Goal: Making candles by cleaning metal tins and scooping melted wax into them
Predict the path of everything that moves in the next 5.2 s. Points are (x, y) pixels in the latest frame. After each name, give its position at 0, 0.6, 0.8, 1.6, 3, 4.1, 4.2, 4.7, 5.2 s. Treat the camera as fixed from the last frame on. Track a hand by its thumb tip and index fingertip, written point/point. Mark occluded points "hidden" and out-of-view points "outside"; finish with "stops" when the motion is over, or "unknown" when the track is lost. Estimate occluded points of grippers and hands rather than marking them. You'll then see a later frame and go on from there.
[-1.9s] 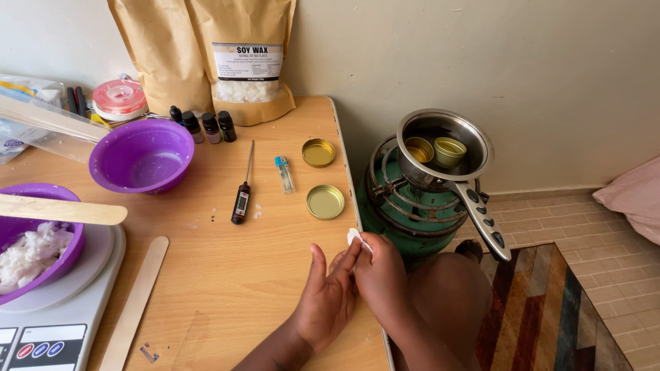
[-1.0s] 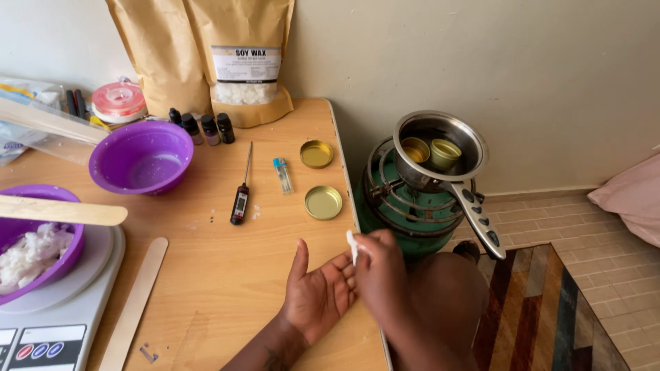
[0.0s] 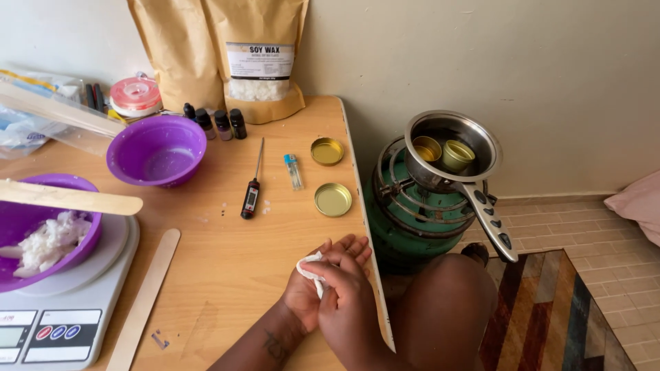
crumpled white tissue: (310, 270) (338, 253) (337, 245) (345, 228) (344, 227) (343, 264) (344, 262) (351, 250) (358, 238)
left hand: (328, 241)/(356, 234) (287, 233)/(350, 238) (285, 230)/(350, 236) (300, 227)/(351, 233) (307, 232)/(338, 223) (296, 238)/(327, 224) (296, 237)/(329, 223) (304, 238)/(338, 220) (302, 244)/(330, 225)
right hand: (335, 292)/(301, 262) (330, 272)/(326, 251) (333, 267)/(326, 250) (346, 241)/(350, 241) (346, 240)/(347, 240) (349, 294)/(339, 284) (344, 288)/(341, 279) (350, 261)/(355, 266) (362, 256)/(358, 243)

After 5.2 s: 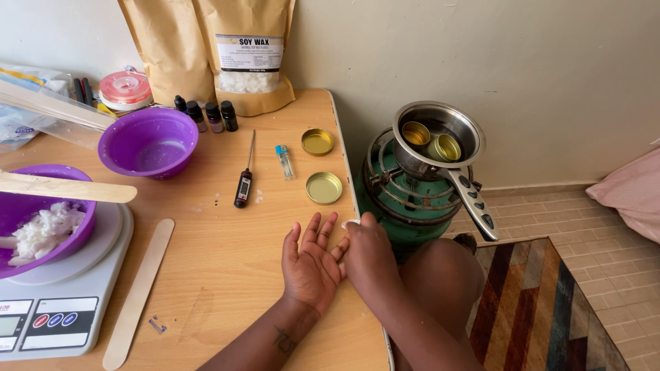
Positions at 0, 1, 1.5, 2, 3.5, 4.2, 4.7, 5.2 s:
crumpled white tissue: (350, 224) (298, 255) (316, 226) (337, 233) (341, 220) (325, 244) (319, 237) (311, 232)
left hand: (296, 226)/(322, 210) (300, 224)/(330, 211) (286, 225)/(331, 218) (279, 224)/(337, 215) (280, 222)/(328, 209) (319, 249)/(321, 239) (323, 243)/(329, 242) (313, 238)/(295, 248)
right hand: (354, 240)/(349, 228) (304, 283)/(284, 261) (324, 237)/(318, 217) (328, 251)/(327, 239) (359, 244)/(338, 221) (334, 236)/(336, 233) (314, 242)/(317, 233) (332, 223)/(317, 229)

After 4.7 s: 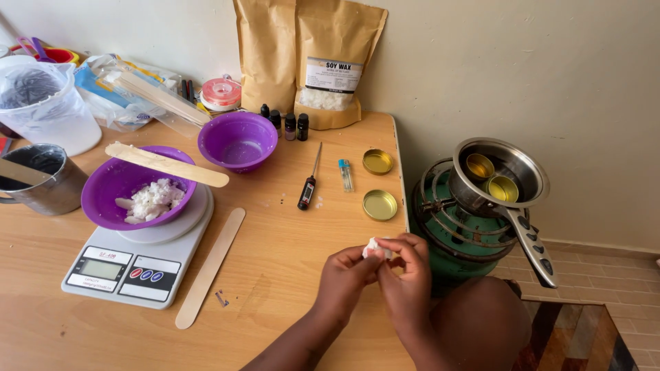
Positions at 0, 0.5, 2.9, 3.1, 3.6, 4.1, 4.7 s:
crumpled white tissue: (373, 249) (364, 244) (278, 165) stops
Chenna napkin pack: (124, 93) (124, 93) hidden (228, 28) (350, 244) (360, 265) (348, 281)
left hand: (381, 254)/(387, 255) (368, 249)/(351, 255) outside (139, 58)/(139, 73) (290, 187)/(284, 191) (311, 201)/(314, 207) (316, 215)/(320, 220)
right hand: (372, 252)/(376, 244) (389, 238)/(372, 241) (364, 258)/(351, 270) (373, 259)/(357, 268) (419, 275)/(422, 256) (439, 287)/(437, 296) (312, 284)/(337, 283)

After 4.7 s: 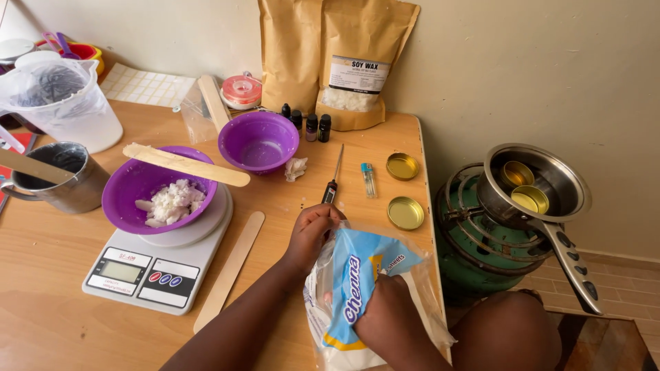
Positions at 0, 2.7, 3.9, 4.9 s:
Chenna napkin pack: (366, 294) (184, 91) stops
flat white paper napkin: hidden (436, 298) (308, 280) (297, 279)
clean wooden craft stick: (230, 270) (230, 270) (250, 266) (595, 311)
left hand: (336, 225)/(340, 230) (411, 262)/(400, 255) (238, 295)/(235, 288) (301, 335)/(289, 274)
right hand: (331, 298)/(356, 298) (535, 327)/(516, 317) (473, 343)/(464, 341) (579, 369)/(550, 342)

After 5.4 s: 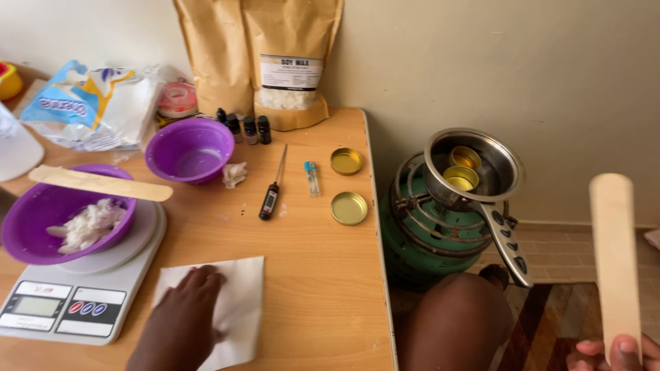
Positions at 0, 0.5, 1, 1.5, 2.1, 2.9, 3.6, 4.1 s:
flat white paper napkin: (211, 309) (197, 296) stops
clean wooden craft stick: (617, 268) (575, 256) (545, 160) (475, 158) (467, 150) (492, 174) (491, 164) (468, 173)
small gold metal tin: (465, 158) (465, 158) (465, 158) (465, 158) (442, 157) (432, 160) (432, 160) hidden
small gold metal tin: (460, 178) (460, 178) (460, 178) (460, 178) (460, 178) (462, 183) (452, 159) (433, 157)
left hand: (218, 334)/(220, 284) (355, 284)/(351, 258) (401, 269)/(369, 291) (405, 286)/(370, 294) stops
right hand: (627, 340)/(585, 356) (610, 317)/(602, 296) (585, 177)/(578, 171) (508, 163)/(494, 162) (508, 155)/(495, 149) (532, 164)/(522, 179) (527, 164)/(516, 169) (500, 173)/(490, 177)

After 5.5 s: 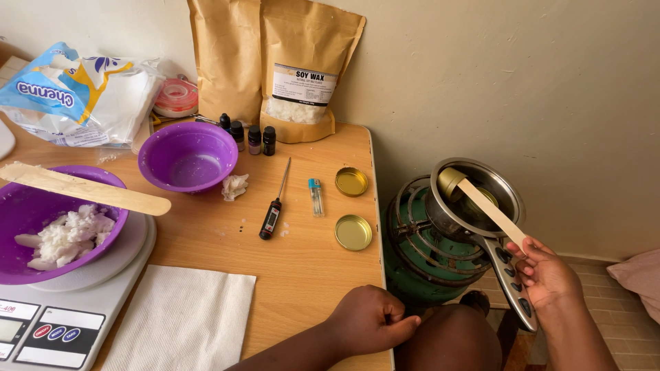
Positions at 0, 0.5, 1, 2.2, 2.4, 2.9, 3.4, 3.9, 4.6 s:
clean wooden craft stick: (493, 213) (501, 210) (530, 198) (529, 197) (509, 207) (494, 205) (485, 195) (500, 203) (531, 192)
small gold metal tin: (451, 182) (463, 172) (505, 154) (499, 155) (471, 174) (458, 183) (454, 181) (463, 169) (513, 143)
right hand: (524, 243)/(529, 242) (524, 248)/(527, 246) (541, 242)/(550, 244) (546, 239)/(556, 243) (538, 239)/(539, 235) (527, 226)/(533, 227) (519, 209)/(524, 209) (524, 236)/(529, 234) (535, 226)/(546, 229)

